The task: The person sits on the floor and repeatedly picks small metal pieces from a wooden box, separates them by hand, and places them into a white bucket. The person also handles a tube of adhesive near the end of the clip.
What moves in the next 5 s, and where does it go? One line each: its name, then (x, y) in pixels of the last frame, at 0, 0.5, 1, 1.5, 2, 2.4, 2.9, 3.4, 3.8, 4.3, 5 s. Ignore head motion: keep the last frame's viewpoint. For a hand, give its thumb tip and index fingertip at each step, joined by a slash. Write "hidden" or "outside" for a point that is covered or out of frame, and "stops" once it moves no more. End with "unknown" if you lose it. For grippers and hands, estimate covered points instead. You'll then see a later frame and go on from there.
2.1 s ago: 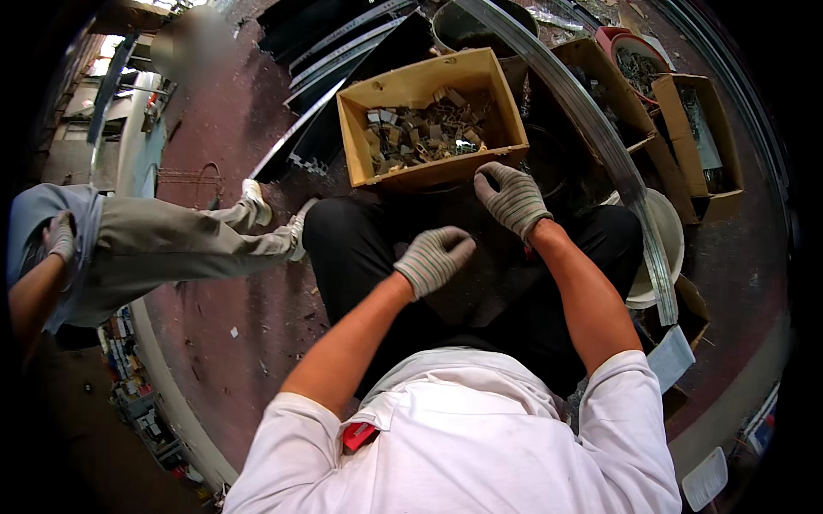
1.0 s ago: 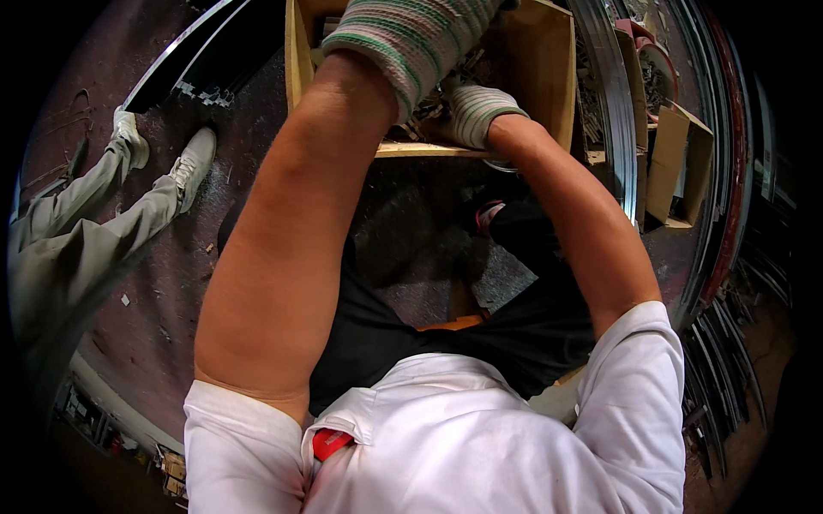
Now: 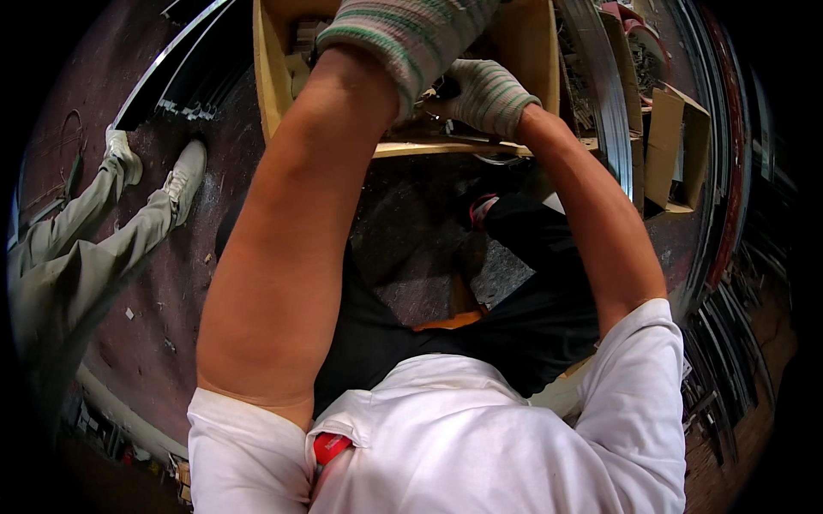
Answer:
bunch of small aluminum clips: (431, 93) (529, 70) (530, 56) (544, 45) (524, 27) (522, 24) (532, 41) (518, 43) (524, 43) (538, 44) (530, 47)
left hand: outside (539, 26)/(505, 21) (516, 12)/(509, 8) (505, 10)/(498, 7) outside/(509, 5) (512, 17)/(502, 14) (512, 26)/(516, 22) (507, 26)/(514, 19) (524, 23)/(521, 23) (513, 3)/(523, 26) (508, 12)/(513, 25)
right hand: (427, 110)/(434, 82) (543, 65)/(542, 58) (575, 37)/(547, 41) (591, 36)/(572, 31) (536, 46)/(546, 38) (529, 48)/(534, 41) (562, 47)/(559, 25) (538, 43)/(528, 27) (527, 58)/(541, 20) (546, 61)/(566, 12) (529, 77)/(551, 40)

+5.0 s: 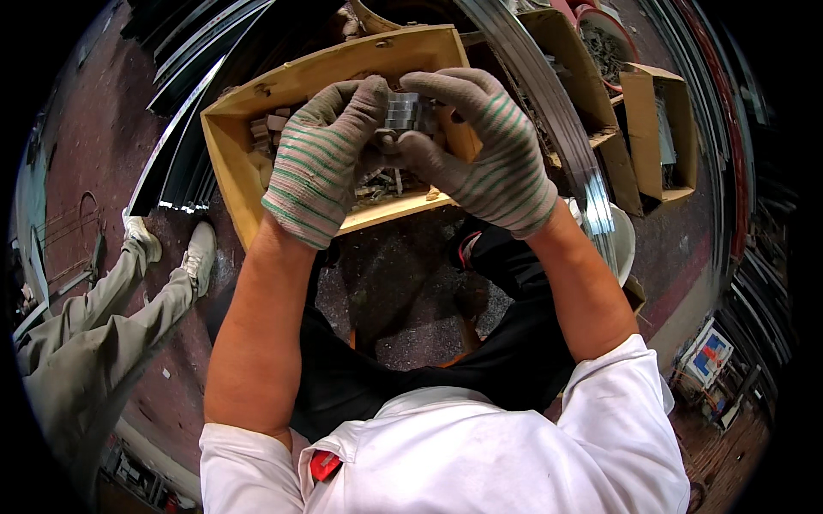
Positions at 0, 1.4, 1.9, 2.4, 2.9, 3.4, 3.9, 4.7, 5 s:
bunch of small aluminum clips: (403, 112) (599, 234) (598, 234) (599, 233) hidden hidden hidden hidden hidden
left hand: (369, 88)/(391, 90) (388, 100)/(395, 105) (381, 109)/(390, 109) (381, 111)/(388, 111) (301, 74)/(321, 78) (297, 73)/(316, 86) (314, 55)/(335, 72) (405, 135)/(374, 106) (391, 115)/(366, 99)
right hand: (404, 146)/(418, 95) (617, 233)/(609, 240) (618, 235)/(611, 232) (613, 229)/(610, 227) (464, 134)/(465, 119) (330, 201)/(347, 173) (375, 172)/(385, 162) (375, 160)/(388, 142) (369, 145)/(387, 126)

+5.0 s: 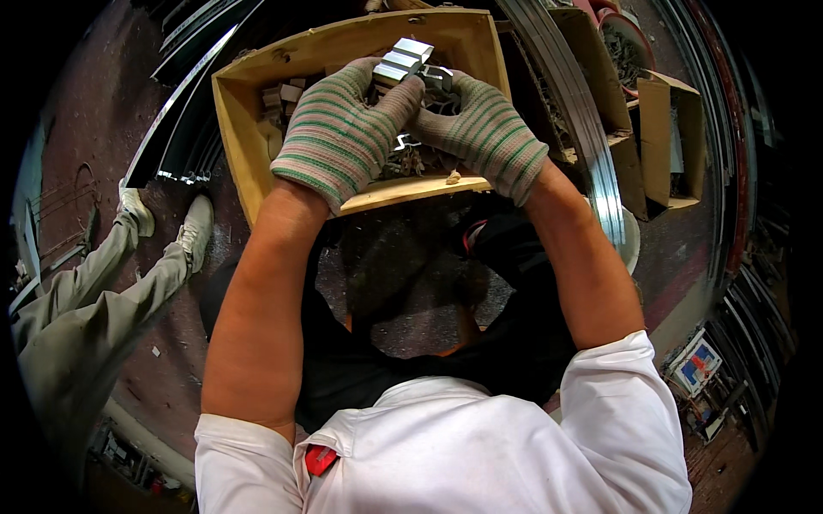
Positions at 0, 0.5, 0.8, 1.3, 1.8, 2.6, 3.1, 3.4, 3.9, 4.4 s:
bunch of small aluminum clips: (411, 67) (411, 66) (435, 90) (440, 74) (436, 59) (444, 37) (497, 52) (661, 214) (609, 239) (608, 245)
left hand: (424, 89)/(394, 72) (404, 72)/(388, 60) (366, 51)/(357, 52) (432, 106)/(423, 82) (411, 68)/(418, 62) (433, 58)/(437, 51) (442, 62)/(441, 49) (404, 59)/(402, 55) (416, 75)/(412, 66) (421, 81)/(416, 72)
right hand: (397, 118)/(413, 102) (396, 108)/(410, 51) (418, 92)/(421, 63) (458, 51)/(438, 53) (473, 42)/(433, 38) (488, 40)/(462, 33) (516, 61)/(519, 50) (671, 218)/(666, 219) (621, 237)/(614, 240) (622, 238)/(616, 236)

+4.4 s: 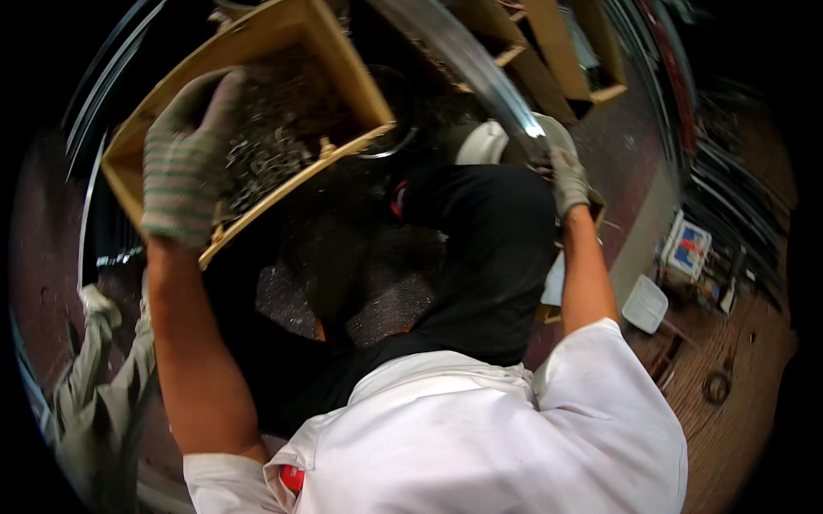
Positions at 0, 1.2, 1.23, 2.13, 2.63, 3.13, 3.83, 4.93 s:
bunch of small aluminum clips: hidden hidden hidden (259, 85) (256, 69) (265, 85) (247, 80) (219, 69)
left hand: (242, 84)/(246, 76) (182, 76)/(200, 76) (181, 76)/(199, 76) (250, 105)/(232, 92) (244, 97)/(238, 83) (267, 120)/(260, 91) (206, 89)/(229, 86) (193, 84)/(204, 72)
right hand: (553, 147)/(547, 147) (294, 155)/(297, 140) (293, 154)/(296, 137) (250, 107)/(276, 100) (258, 67)/(268, 64) (263, 48)/(264, 65) (254, 33)/(245, 67) (261, 54)/(252, 73)

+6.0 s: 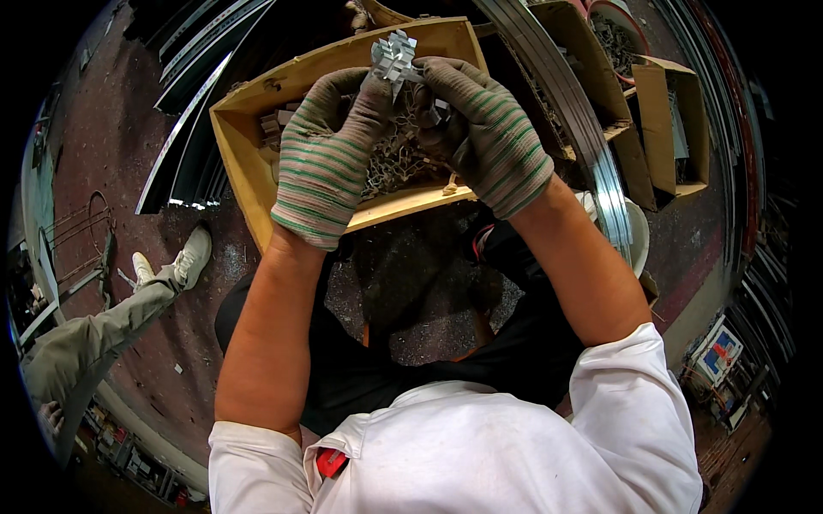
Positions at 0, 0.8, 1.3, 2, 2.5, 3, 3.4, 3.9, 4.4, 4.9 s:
bunch of small aluminum clips: (397, 62) (354, 56) (389, 67) (455, 44) (672, 232) (616, 245) (620, 246) (624, 248) stops
left hand: (381, 87)/(384, 78) (360, 89)/(352, 76) (396, 110)/(381, 83) (416, 120)/(402, 80) (411, 112)/(400, 87) (420, 111)/(408, 89) (415, 118)/(407, 94) (407, 121)/(400, 99) (400, 122)/(396, 98) (400, 123)/(396, 101)
right hand: (438, 69)/(419, 69) (406, 90)/(405, 84) (406, 90)/(407, 75) (446, 62)/(444, 60) (662, 230)/(663, 230) (624, 245)/(629, 247) (624, 250)/(638, 242) (613, 251)/(636, 224) (619, 254)/(638, 235) (618, 253)/(634, 238)

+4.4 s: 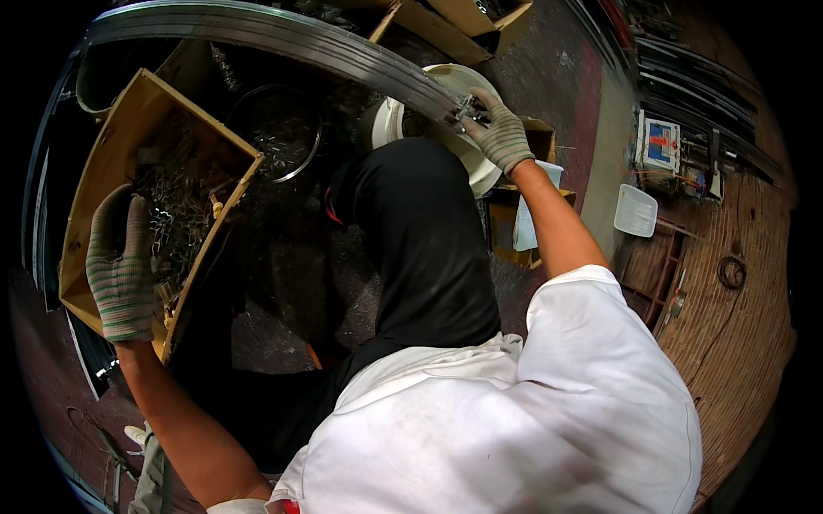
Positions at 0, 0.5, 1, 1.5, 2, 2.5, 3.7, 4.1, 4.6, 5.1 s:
tangled cluster of aluminum clips: hidden hidden hidden hidden hidden hidden (178, 194) (166, 193) (147, 199) (130, 184)
left hand: (139, 205)/(132, 186) (143, 204)/(137, 185) (147, 211)/(143, 195) (150, 221)/(145, 204) (83, 232)/(82, 219) (50, 252)/(60, 240) (42, 251)/(53, 240) (48, 249)/(58, 237) (99, 224)/(103, 220) (130, 220)/(126, 213)
right hand: (466, 121)/(473, 90) (463, 121)/(470, 96) (467, 120)/(473, 103) (459, 116)/(462, 97) (378, 15)/(377, 12) (209, 211)/(192, 195) (198, 187)/(187, 179) (181, 175)/(176, 155) (182, 177)/(186, 159) (140, 181)/(148, 161)

